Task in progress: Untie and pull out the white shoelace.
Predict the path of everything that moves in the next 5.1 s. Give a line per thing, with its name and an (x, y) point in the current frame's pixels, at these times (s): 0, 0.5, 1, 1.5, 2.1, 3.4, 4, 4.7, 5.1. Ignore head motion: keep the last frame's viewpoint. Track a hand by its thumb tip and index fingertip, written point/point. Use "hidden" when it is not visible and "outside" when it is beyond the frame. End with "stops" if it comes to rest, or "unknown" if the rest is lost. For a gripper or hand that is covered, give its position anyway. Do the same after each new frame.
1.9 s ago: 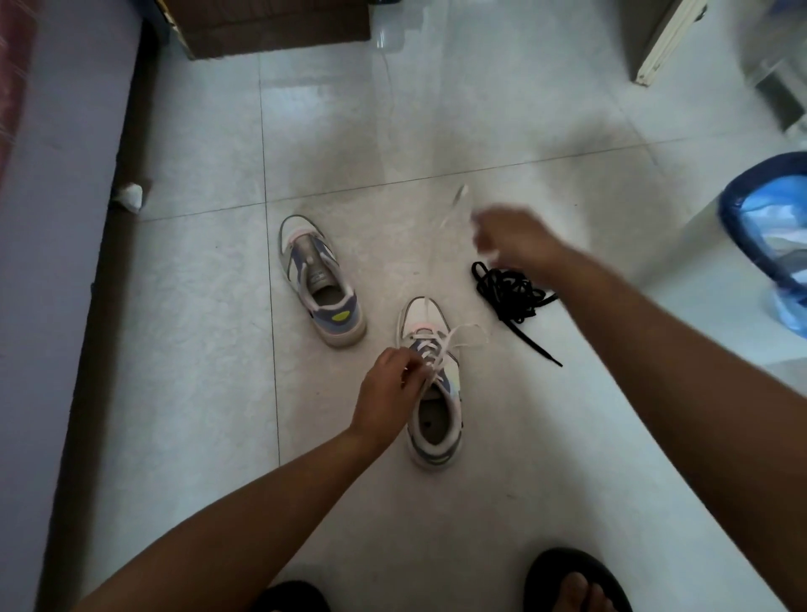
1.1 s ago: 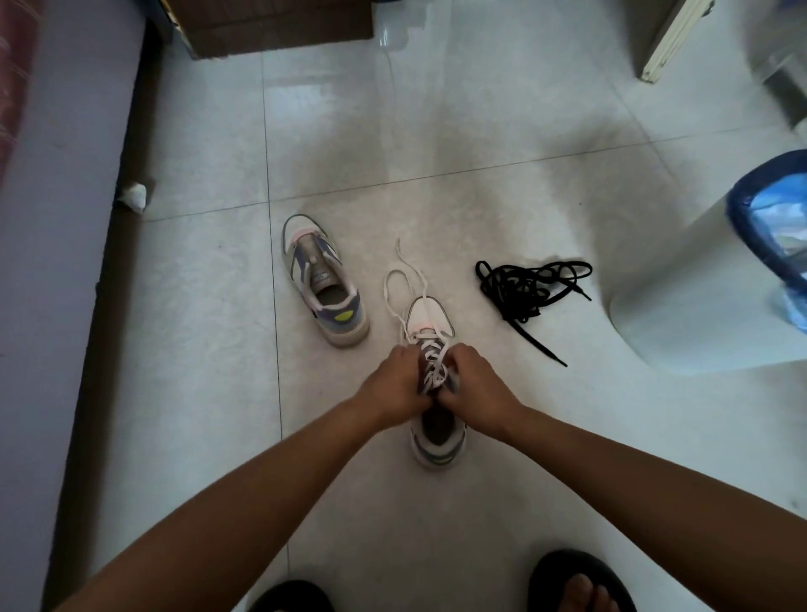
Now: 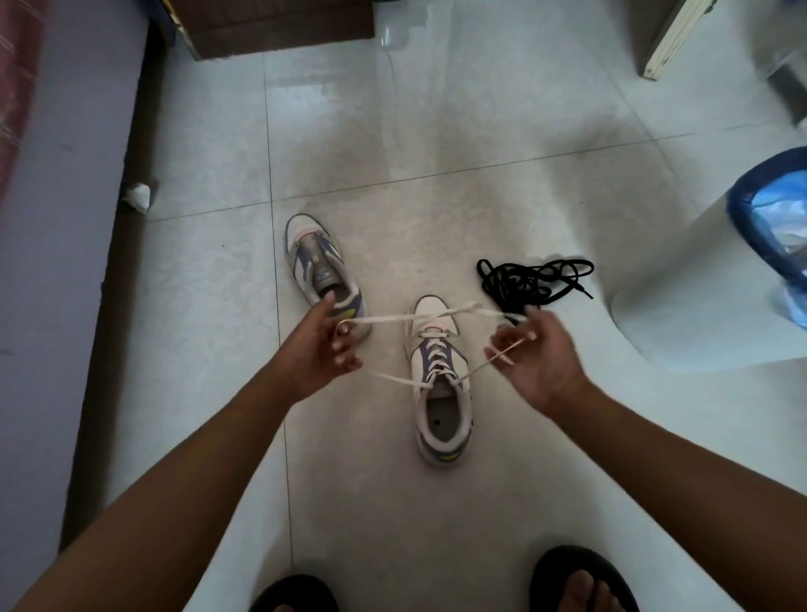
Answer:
white and purple sneaker with white lace: (440, 381) (440, 381) (439, 381) (439, 379) (439, 378) (443, 329) (438, 395) (467, 384) (459, 386)
white shoelace: (438, 353) (438, 363) (438, 361) (438, 370) (436, 350) (443, 334) (438, 369) (456, 370) (450, 382)
left hand: (335, 293)/(339, 331) (416, 375)/(407, 373) (436, 371)/(424, 351) (432, 418)/(412, 404) (430, 398)/(405, 380) (392, 369)/(363, 328) (425, 369)/(417, 354) (437, 376)/(436, 345) (413, 400)/(411, 400)
right hand: (520, 312)/(531, 338) (475, 378)/(480, 364) (446, 373)/(447, 350) (460, 414)/(474, 407) (460, 391)/(476, 369) (506, 377)/(541, 370) (444, 374)/(463, 329) (483, 384)/(480, 360) (463, 405)/(471, 389)

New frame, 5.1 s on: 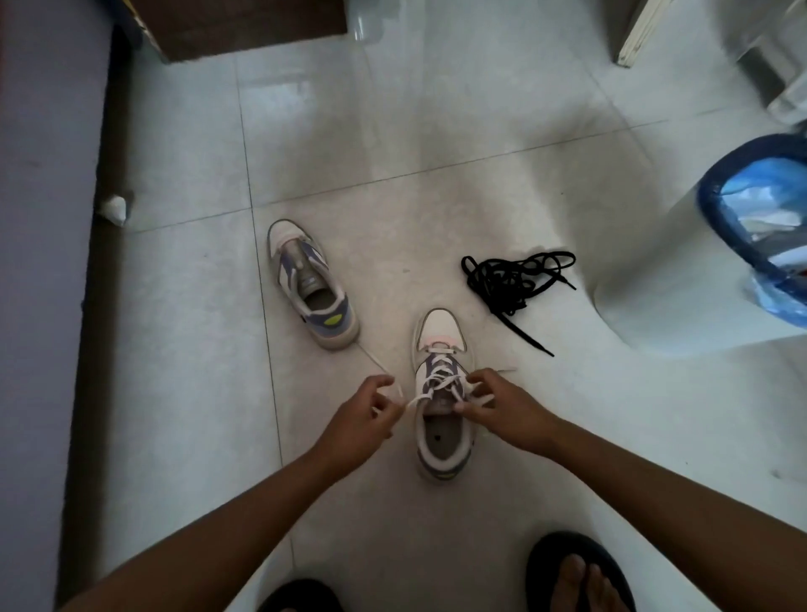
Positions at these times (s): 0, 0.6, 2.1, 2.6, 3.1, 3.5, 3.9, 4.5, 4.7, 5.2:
white shoelace: (440, 381) (442, 376) (435, 365) (437, 364) (447, 364) (441, 365) stops
left hand: (404, 402)/(403, 401) (429, 379)/(415, 385) (329, 383)/(340, 361) (316, 356)/(319, 362) (459, 392)/(436, 386) (414, 397)/(410, 387) (415, 397)/(407, 391) stops
right hand: (453, 403)/(461, 386) (468, 385)/(480, 388) (498, 370)/(505, 380) (495, 377)/(501, 386) (480, 354)/(481, 369) (477, 335)/(488, 322) (441, 393)/(453, 401) (581, 268)/(588, 258) (478, 363)/(488, 389) (487, 367)/(494, 382)

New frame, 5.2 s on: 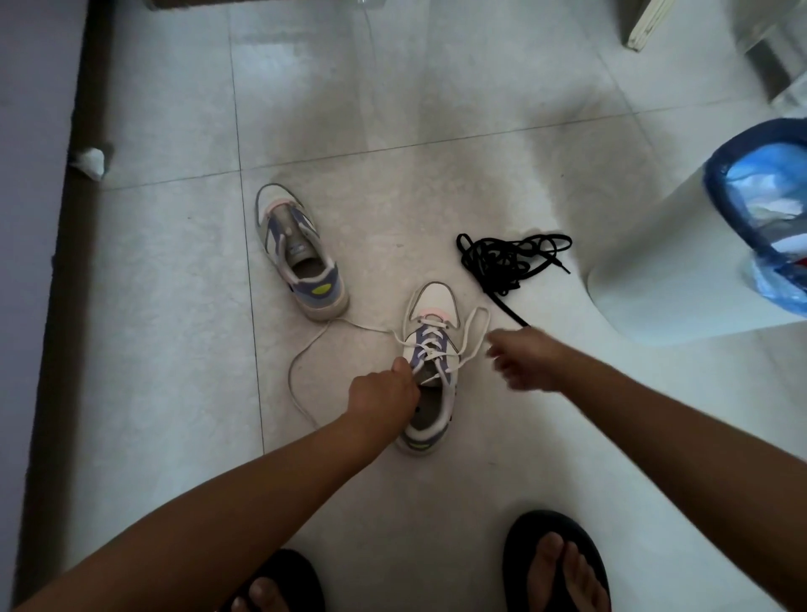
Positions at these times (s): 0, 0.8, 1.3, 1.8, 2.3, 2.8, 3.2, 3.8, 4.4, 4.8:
white shoelace: (431, 344) (432, 346) (425, 345) (413, 353) (441, 362) (440, 360) (430, 361) (418, 365) (416, 364) (427, 355)
left hand: (409, 373)/(399, 369) (430, 366)/(415, 345) (404, 373)/(420, 353) (299, 303)/(308, 328) (394, 372)/(377, 374) (443, 354)/(426, 357) (419, 347)/(405, 357) (410, 348)/(402, 373) (406, 364)/(405, 374) (420, 355)/(418, 356)
right hand: (477, 345)/(483, 360) (434, 369)/(451, 355) (442, 370)/(428, 343) (460, 374)/(465, 371) (489, 400)/(500, 416) (447, 389)/(464, 387) (446, 387)/(459, 377) (435, 359)/(464, 367) (431, 360)/(430, 360) (453, 353)/(449, 336)

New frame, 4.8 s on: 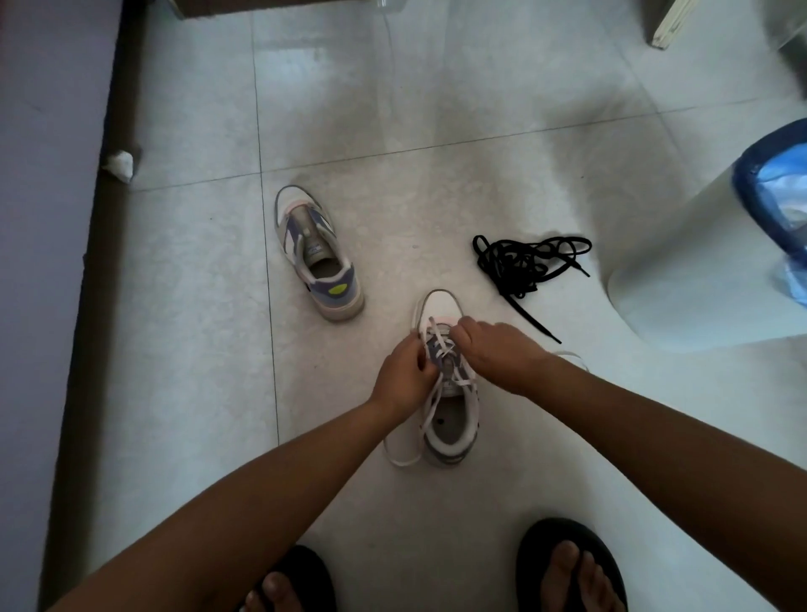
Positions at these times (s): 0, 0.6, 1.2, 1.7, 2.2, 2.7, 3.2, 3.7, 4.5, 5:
left hand: (435, 356)/(432, 357) (434, 352)/(427, 360) (427, 353)/(427, 379) (324, 338)/(309, 337) (428, 389)/(428, 349) (424, 388)/(427, 352) (426, 388)/(428, 350) (428, 388)/(429, 349) (424, 392)/(427, 350) (443, 378)/(431, 362)
right hand: (467, 355)/(464, 338) (453, 399)/(465, 375) (467, 405)/(470, 384) (462, 405)/(476, 386) (479, 335)/(486, 323) (468, 338)/(463, 360) (501, 326)/(490, 334) (459, 369)/(469, 382) (483, 348)/(493, 358) (488, 351)/(505, 336)

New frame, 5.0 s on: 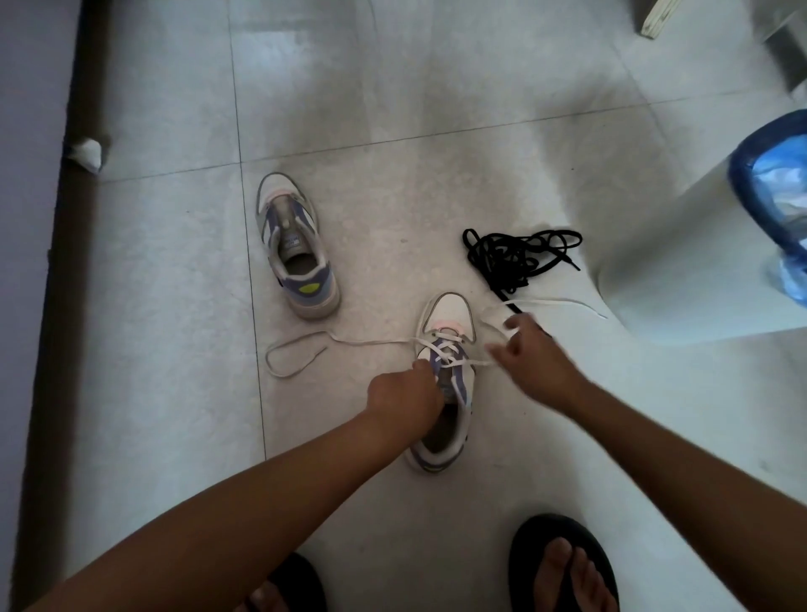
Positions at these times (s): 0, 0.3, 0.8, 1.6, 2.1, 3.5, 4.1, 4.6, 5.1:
white shoelace: (443, 346) (440, 347) (442, 350) (400, 376) (450, 353) (435, 354) (430, 344) (416, 344) (424, 347)
left hand: (434, 376)/(421, 359) (434, 373)/(420, 350) (419, 375)/(431, 369) (341, 389)/(327, 393) (446, 353)/(431, 347) (407, 336)/(392, 349) (377, 296)/(394, 330) (338, 266)/(344, 280) (300, 321)/(302, 304)
right hand: (480, 348)/(496, 333) (447, 375)/(454, 350) (462, 376)/(451, 355) (430, 384)/(446, 383) (486, 387)/(509, 376) (453, 384)/(464, 363) (456, 381)/(467, 365) (456, 381)/(468, 367) (471, 379)/(486, 369)

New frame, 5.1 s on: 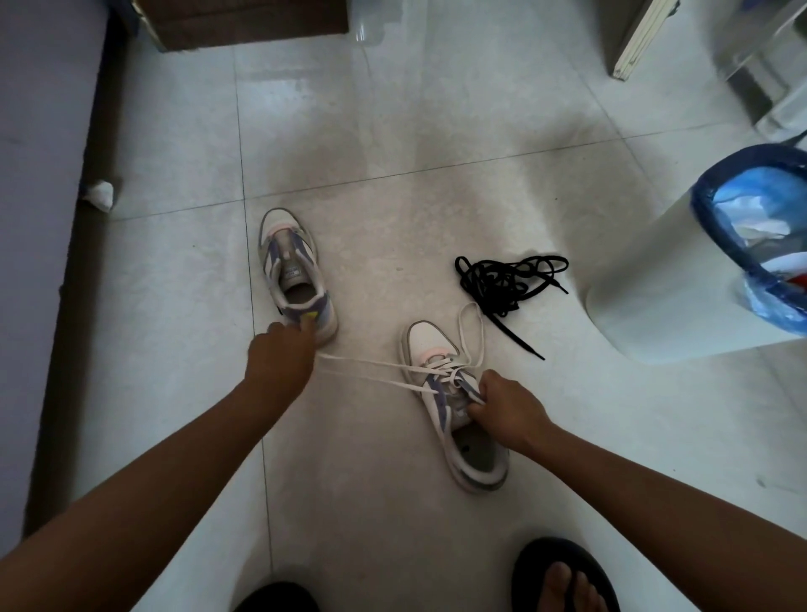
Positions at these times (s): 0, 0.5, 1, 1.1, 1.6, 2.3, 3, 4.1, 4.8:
white shoelace: (420, 371) (423, 377) (389, 399) (464, 367) (372, 416) (443, 407) (402, 410) (405, 367) (387, 367)
left hand: (300, 348)/(302, 332) (398, 381)/(392, 376) (467, 372)/(464, 378) (465, 375)/(463, 379) (310, 497)/(292, 491) (454, 374)/(452, 366) (451, 361)/(457, 359) (395, 313)/(406, 292) (347, 266)/(342, 267)

